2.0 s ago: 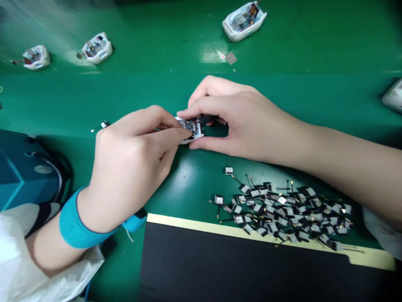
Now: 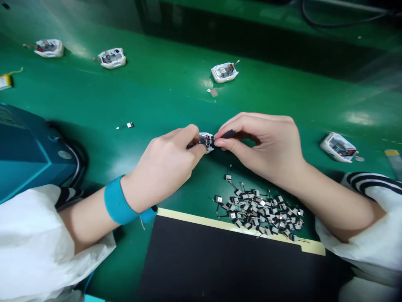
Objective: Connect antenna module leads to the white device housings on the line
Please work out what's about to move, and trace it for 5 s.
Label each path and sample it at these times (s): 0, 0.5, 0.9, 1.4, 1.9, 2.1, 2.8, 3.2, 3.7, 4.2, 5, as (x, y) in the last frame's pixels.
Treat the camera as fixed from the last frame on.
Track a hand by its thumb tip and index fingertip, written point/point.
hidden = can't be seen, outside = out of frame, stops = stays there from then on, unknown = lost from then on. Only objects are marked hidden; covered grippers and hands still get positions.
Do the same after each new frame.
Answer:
white device housing: (205, 143) (203, 147) (201, 151) (197, 141) (222, 153) (226, 134) (240, 147) (242, 138) (245, 135) (240, 143) (228, 139)
small black pressing tool: (227, 135) (220, 141) (221, 137) (219, 137) (239, 137) hidden hidden hidden (253, 121) (253, 132) (241, 130)
left hand: (199, 149)/(202, 151) (198, 149)/(197, 153) (197, 150)/(202, 150) (196, 150)/(204, 151) (205, 159)/(223, 108) (219, 148)/(230, 107) (231, 158)/(241, 112) (227, 151)/(234, 107) (234, 150)/(231, 103) (235, 158)/(234, 113) (230, 153)/(226, 116)
right hand: (218, 140)/(220, 145) (212, 142)/(217, 152) (208, 142)/(212, 146) (207, 142)/(213, 147) (232, 142)/(226, 139) (223, 141)/(219, 139) (232, 134)/(233, 137) (235, 129)/(227, 127) (233, 121)/(227, 124) (229, 130)/(224, 129) (225, 131)/(225, 134)

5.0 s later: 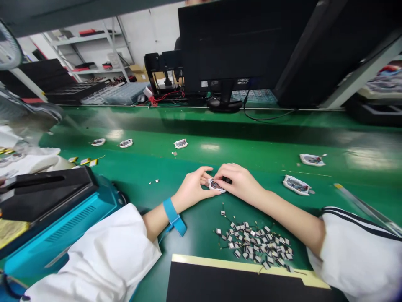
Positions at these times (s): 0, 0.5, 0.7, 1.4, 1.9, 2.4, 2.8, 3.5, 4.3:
white device housing: (216, 185) (217, 188) (207, 175) (178, 149) stops
white device housing: (180, 143) (180, 143) (180, 143) (180, 136) (216, 185) (214, 188) stops
small black pressing tool: (226, 180) hidden hidden hidden (229, 188) (227, 186) (229, 188) (231, 185) (232, 191)
small antenna module with lead: hidden hidden hidden hidden (225, 235) (209, 212) (205, 212) (209, 191) (213, 193)
left hand: (222, 194)/(216, 172) (223, 198)/(217, 176) (212, 180)/(207, 165) (189, 162)/(186, 153) (221, 241)/(230, 239) (205, 217)/(212, 213) (201, 219)/(207, 213) (208, 195)/(212, 194) (214, 191)/(216, 193)
right hand: (217, 180)/(218, 182) (213, 182)/(215, 183) (204, 153)/(200, 151) (174, 137)/(175, 132) (217, 199)/(212, 183) (216, 198)/(210, 179) (217, 198)/(211, 182) (218, 187)/(212, 185) (216, 197)/(211, 187)

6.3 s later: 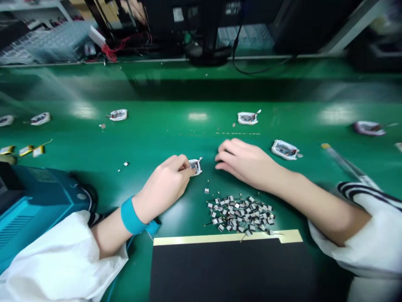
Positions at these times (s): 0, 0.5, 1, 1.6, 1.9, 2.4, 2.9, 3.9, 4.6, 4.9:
small black pressing tool: (215, 167) (215, 168) (205, 162) (205, 165) (204, 165) (210, 159) stops
right hand: (216, 167)/(217, 163) (211, 173)/(208, 171) (198, 168)/(207, 171) (197, 167)/(211, 172) (197, 168)/(212, 172) (205, 160)/(218, 162) (205, 161)/(218, 163) (202, 161)/(215, 160) stops

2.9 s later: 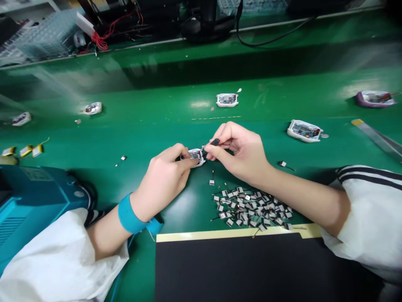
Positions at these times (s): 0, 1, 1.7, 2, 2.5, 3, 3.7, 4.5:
small black pressing tool: (212, 144) (211, 143) (211, 143) (211, 143) (211, 143) (212, 144) (210, 147) (204, 154)
right hand: (206, 148)/(223, 149) (203, 148)/(218, 147) (202, 149)/(217, 148) (202, 149)/(217, 147) (201, 150)/(218, 147) (200, 150)/(220, 147) (201, 151)/(219, 150) (200, 155)/(210, 163)

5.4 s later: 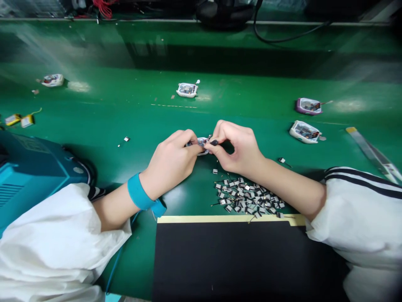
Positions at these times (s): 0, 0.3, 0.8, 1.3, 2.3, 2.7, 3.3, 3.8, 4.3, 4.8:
white device housing: (202, 146) (203, 146) (208, 151) (202, 147) (201, 150) (201, 149) (201, 147) (196, 148) (194, 146) (172, 98)
small black pressing tool: (214, 143) (235, 113) hidden hidden hidden hidden hidden hidden hidden hidden
left hand: (197, 150)/(199, 152) (199, 156)/(206, 140) (205, 159)/(214, 126) (201, 157)/(205, 128) (203, 158)/(201, 127) (203, 157)/(200, 126) (203, 155)/(199, 130) (202, 156)/(200, 131) (201, 154)/(197, 133) (182, 108)/(175, 93)
right hand: (206, 142)/(223, 148) (224, 122)/(230, 123) (209, 150)/(211, 151) (209, 144)/(207, 147) (206, 145)/(194, 142) (201, 142)/(198, 143) (200, 140)/(197, 142) (195, 141)/(199, 144) (193, 143)/(195, 143) (144, 74)/(145, 64)

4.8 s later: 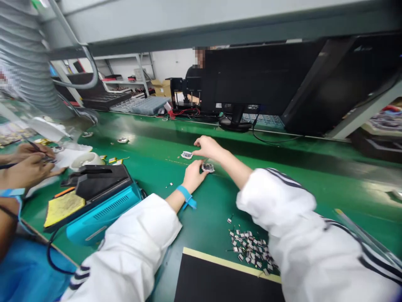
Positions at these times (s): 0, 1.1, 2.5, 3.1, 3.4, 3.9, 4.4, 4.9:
white device housing: (208, 168) (200, 162) stops
white device housing: (187, 154) (214, 197) (218, 198) stops
small black pressing tool: hidden (229, 197) (230, 195) (230, 195) (230, 195) (231, 195) (230, 195) (245, 186)
left hand: (212, 172)/(208, 164) (215, 208)/(218, 205) (218, 200)/(219, 200) stops
right hand: (195, 154)/(196, 149) (217, 205)/(214, 190) (221, 204)/(217, 194) (221, 204)/(217, 194) (221, 204)/(217, 195) (221, 205)/(217, 195) (220, 204)/(218, 195) (234, 193)/(227, 188)

